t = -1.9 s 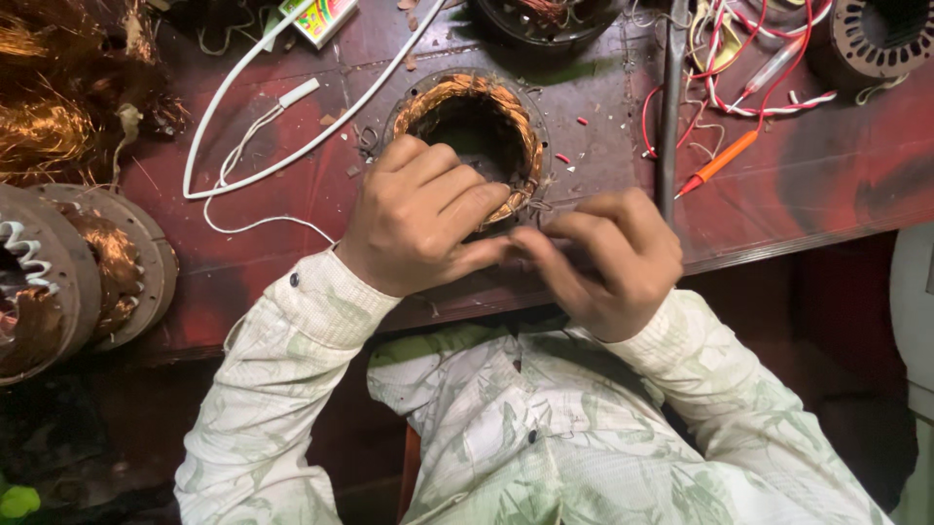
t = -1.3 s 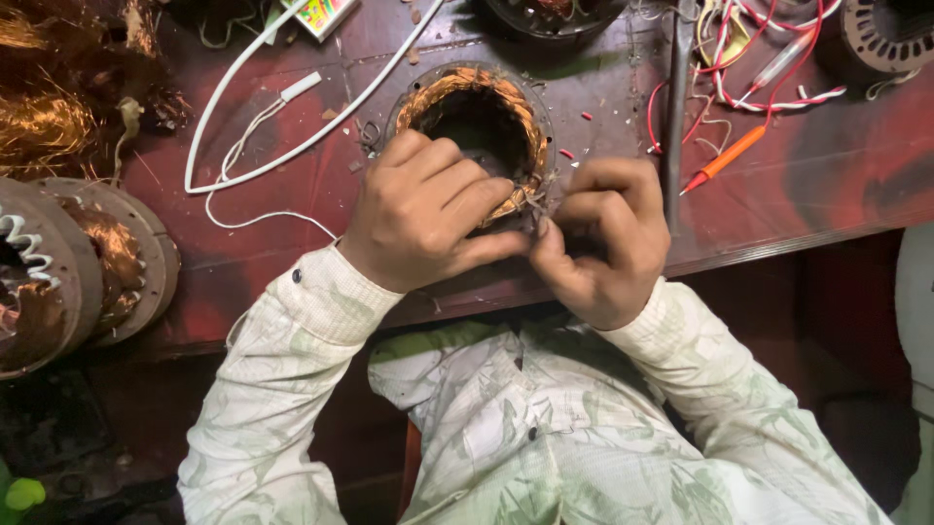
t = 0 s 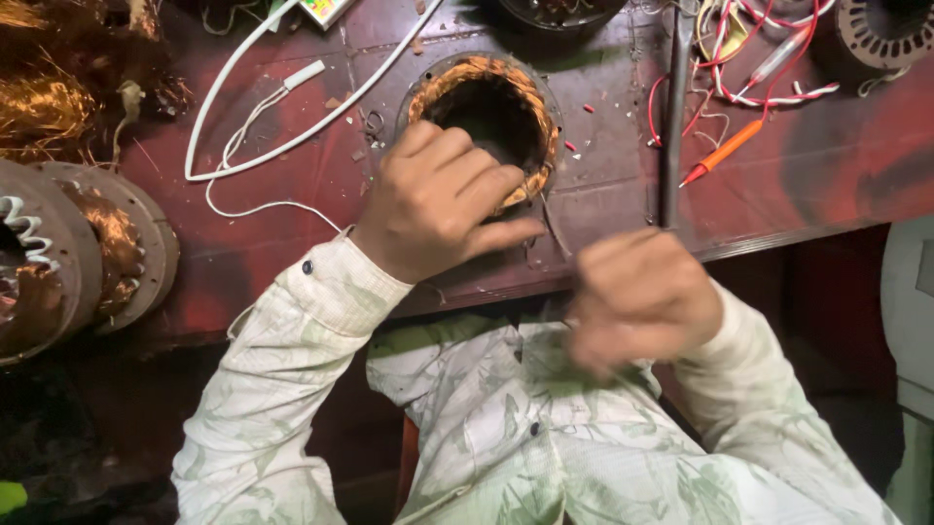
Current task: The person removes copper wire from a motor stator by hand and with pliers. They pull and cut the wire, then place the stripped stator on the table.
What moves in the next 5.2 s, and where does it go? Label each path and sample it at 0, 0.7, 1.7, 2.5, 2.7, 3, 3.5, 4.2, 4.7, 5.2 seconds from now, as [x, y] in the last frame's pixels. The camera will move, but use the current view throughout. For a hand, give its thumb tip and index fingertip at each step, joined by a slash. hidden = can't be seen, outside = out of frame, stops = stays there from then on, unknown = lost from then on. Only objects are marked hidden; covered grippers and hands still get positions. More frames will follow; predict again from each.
left hand: [538, 228]/[511, 178] [525, 208]/[532, 182] [524, 221]/[507, 152] [524, 220]/[507, 147] [520, 217]/[507, 143] [514, 218]/[510, 133] [514, 227]/[507, 142] [434, 140]/[417, 119] [450, 136]/[409, 79] [487, 166]/[471, 113]
right hand: [576, 347]/[571, 322] [651, 171]/[664, 154] [547, 201]/[544, 179] [558, 287]/[563, 257] [549, 279]/[574, 239] [532, 231]/[548, 210] [739, 303]/[734, 280] [545, 210]/[555, 193] [562, 187]/[571, 162] [538, 196]/[557, 189]

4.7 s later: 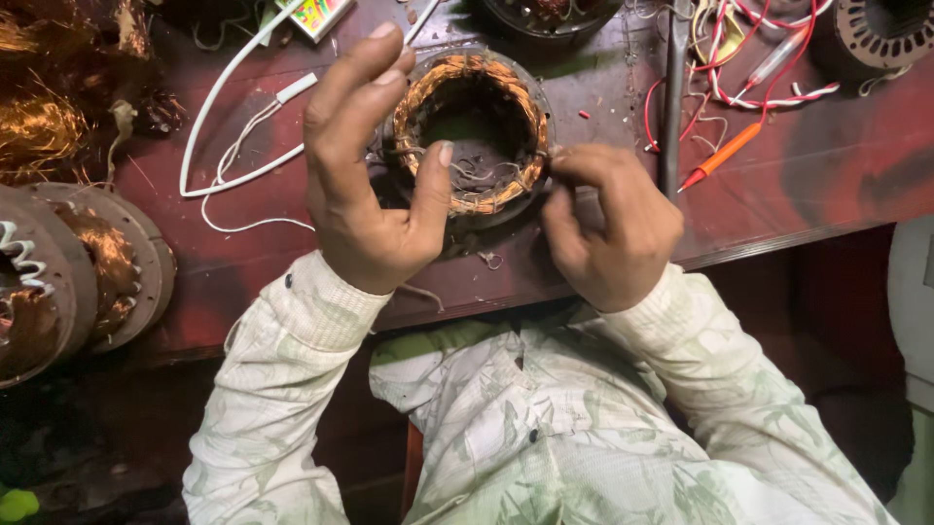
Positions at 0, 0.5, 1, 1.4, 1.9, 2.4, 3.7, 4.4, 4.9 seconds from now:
round motor stator with copper windings: [470, 136] [472, 137] [470, 138] [477, 147] [462, 132] [451, 130] stops
left hand: [434, 133]/[383, 76] [475, 163]/[453, 109] [487, 175]/[474, 117] [484, 171]/[474, 115] [487, 155]/[482, 107] [499, 183]/[479, 156] [494, 224]/[484, 166] [516, 219]/[507, 140] [517, 221]/[508, 142]
right hand: [556, 182]/[563, 157] [530, 192]/[550, 185] [535, 211]/[545, 184] [534, 242]/[538, 226] [595, 301]/[593, 279] [540, 198]/[540, 179] [541, 185]/[537, 158] [534, 189]/[524, 167] [523, 194]/[543, 175]

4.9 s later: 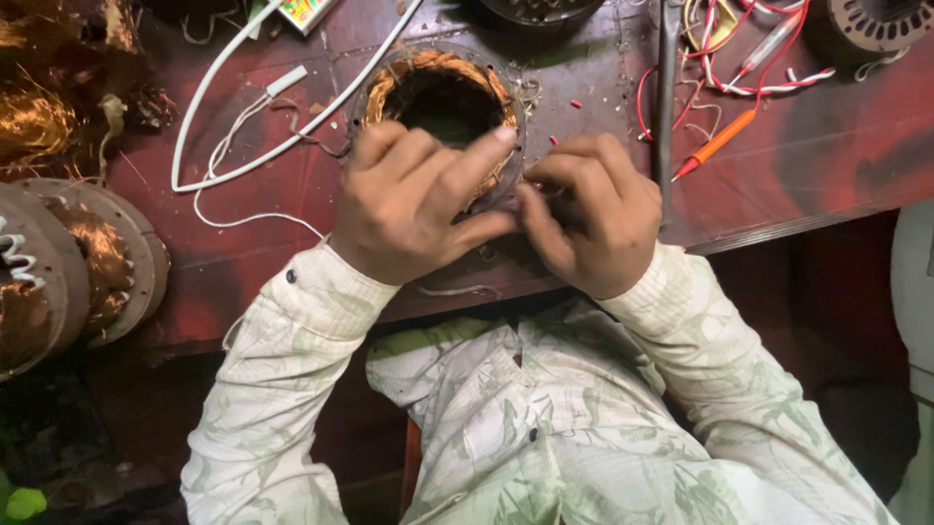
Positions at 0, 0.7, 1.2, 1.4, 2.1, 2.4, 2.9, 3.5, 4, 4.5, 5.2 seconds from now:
round motor stator with copper windings: [441, 125] [440, 129] [441, 128] [441, 131] [458, 145] [450, 136] [440, 122] [449, 122] stops
left hand: [514, 214]/[502, 134] [514, 211]/[503, 128] [515, 211]/[506, 131] [516, 212]/[508, 128] [527, 229]/[518, 132] [515, 215]/[507, 122] [501, 193]/[470, 158] [500, 190]/[472, 182] [502, 193]/[476, 168] [486, 192]/[475, 195] [478, 247]/[459, 227]
right hand: [520, 188]/[539, 168] [503, 214]/[517, 186] [522, 189]/[532, 173] [527, 189]/[542, 177] [520, 257]/[539, 243] [536, 227]/[549, 194] [618, 139]/[616, 121] [597, 110]/[593, 102] [589, 117]/[586, 105] [590, 123]/[589, 108] [518, 202]/[499, 165]

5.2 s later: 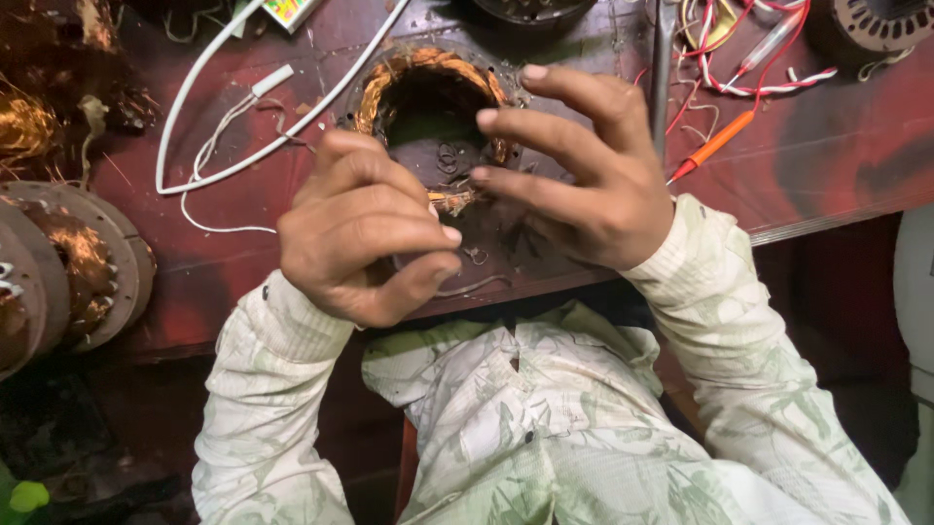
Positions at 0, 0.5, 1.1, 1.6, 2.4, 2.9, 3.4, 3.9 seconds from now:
round motor stator with copper windings: [432, 130] [445, 127] [433, 125] [410, 123] stops
left hand: [464, 257]/[443, 236] [473, 169]/[448, 140] [509, 211]/[476, 149] [495, 197]/[465, 135] [495, 191]/[474, 123] [503, 191]/[471, 120] [500, 183]/[476, 118] [494, 198]/[477, 118]
right hand: [509, 205]/[487, 169] [559, 232]/[558, 220] [530, 180]/[551, 152] [485, 208]/[502, 159] [500, 173]/[502, 148] [518, 179]/[531, 154] [510, 186]/[523, 172] [502, 184]/[492, 149]

